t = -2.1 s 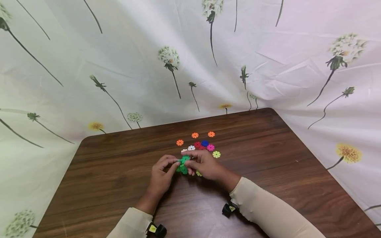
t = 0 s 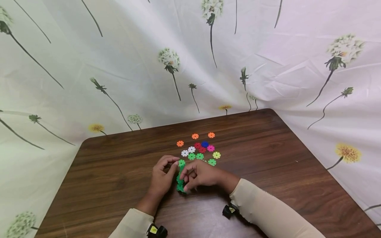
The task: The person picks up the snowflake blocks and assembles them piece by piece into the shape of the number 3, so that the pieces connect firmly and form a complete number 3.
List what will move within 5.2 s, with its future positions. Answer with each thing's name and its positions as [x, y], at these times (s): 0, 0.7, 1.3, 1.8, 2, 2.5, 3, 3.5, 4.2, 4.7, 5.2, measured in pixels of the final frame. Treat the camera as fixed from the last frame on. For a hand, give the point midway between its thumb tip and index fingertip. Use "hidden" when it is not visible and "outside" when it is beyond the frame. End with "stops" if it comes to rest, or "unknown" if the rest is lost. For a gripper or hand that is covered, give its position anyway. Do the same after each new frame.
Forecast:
green snowflake block assembly: [180, 183] [182, 183] [183, 176] [183, 167] [183, 168] [182, 168] [180, 166] stops
light green snowflake block: [200, 157] [200, 157] [200, 157] [200, 157] [200, 157] [200, 157] [200, 157] [200, 157] [200, 157] [200, 157] [192, 157]
left hand: [171, 160] [171, 160] [170, 159] [177, 165] [177, 165] [177, 166] [173, 161] stops
right hand: [175, 185] [174, 191] [176, 179] [176, 167] [176, 167] [177, 165] [187, 155] [191, 155] [190, 157] [190, 157] [182, 157]

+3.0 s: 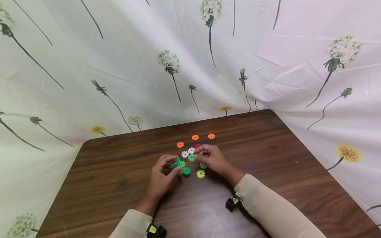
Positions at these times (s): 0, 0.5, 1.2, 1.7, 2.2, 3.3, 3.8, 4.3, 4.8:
light green snowflake block: [200, 158] [200, 158] [199, 158] [200, 158] [192, 158] [185, 158] [183, 161] [183, 161] [180, 158]
right hand: [186, 156] [191, 156] [189, 158] [190, 158] [182, 158] [177, 156] [176, 159] [175, 159] [184, 152]

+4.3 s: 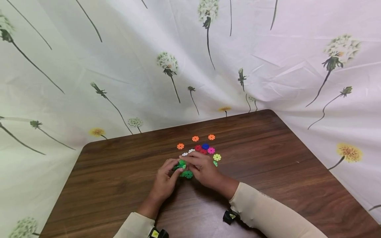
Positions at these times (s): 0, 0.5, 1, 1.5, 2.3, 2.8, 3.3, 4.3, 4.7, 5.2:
light green snowflake block: [182, 163] [180, 159] [179, 159] [178, 157] [176, 157] [176, 157] [176, 157] [180, 160] [181, 161] hidden
light green snowflake block: [204, 167] [204, 167] [204, 167] [204, 167] [204, 166] [204, 165] [203, 162] [191, 156] stops
left hand: [176, 164] [173, 161] [172, 162] [170, 160] [169, 160] [168, 158] [169, 157] [173, 161] stops
right hand: [175, 161] [184, 153] [190, 153] [195, 163] [196, 167] [196, 167] [191, 163] [182, 155] stops

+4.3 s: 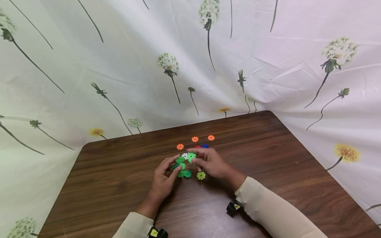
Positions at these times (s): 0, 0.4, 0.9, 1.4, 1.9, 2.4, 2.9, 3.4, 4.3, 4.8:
light green snowflake block: [191, 157] [190, 158] [189, 159] [188, 161] [188, 163] [186, 160] [183, 163] [177, 159] stops
right hand: [182, 155] [180, 157] [180, 158] [179, 159] [178, 162] [179, 159] [177, 162] [183, 157] stops

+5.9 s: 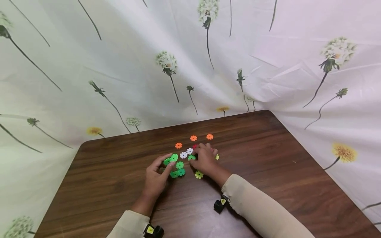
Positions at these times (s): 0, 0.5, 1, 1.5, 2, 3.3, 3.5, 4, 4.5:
light green snowflake block: [191, 158] [191, 158] [188, 155] [185, 152] [182, 155] [182, 159] [181, 159] [181, 157] [178, 158]
right hand: [183, 158] [183, 159] [180, 155] [178, 151] [175, 155] [174, 159] [174, 159] stops

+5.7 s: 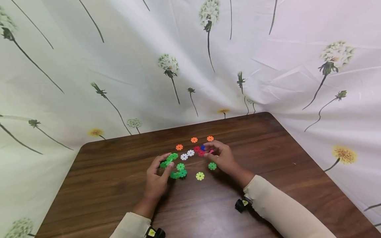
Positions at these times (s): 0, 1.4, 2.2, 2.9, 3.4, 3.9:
light green snowflake block: [212, 166] [212, 166] [212, 167] [209, 160] [209, 154] [198, 154]
right hand: [196, 150] [203, 167] [204, 168] [201, 160] [200, 153] [189, 153]

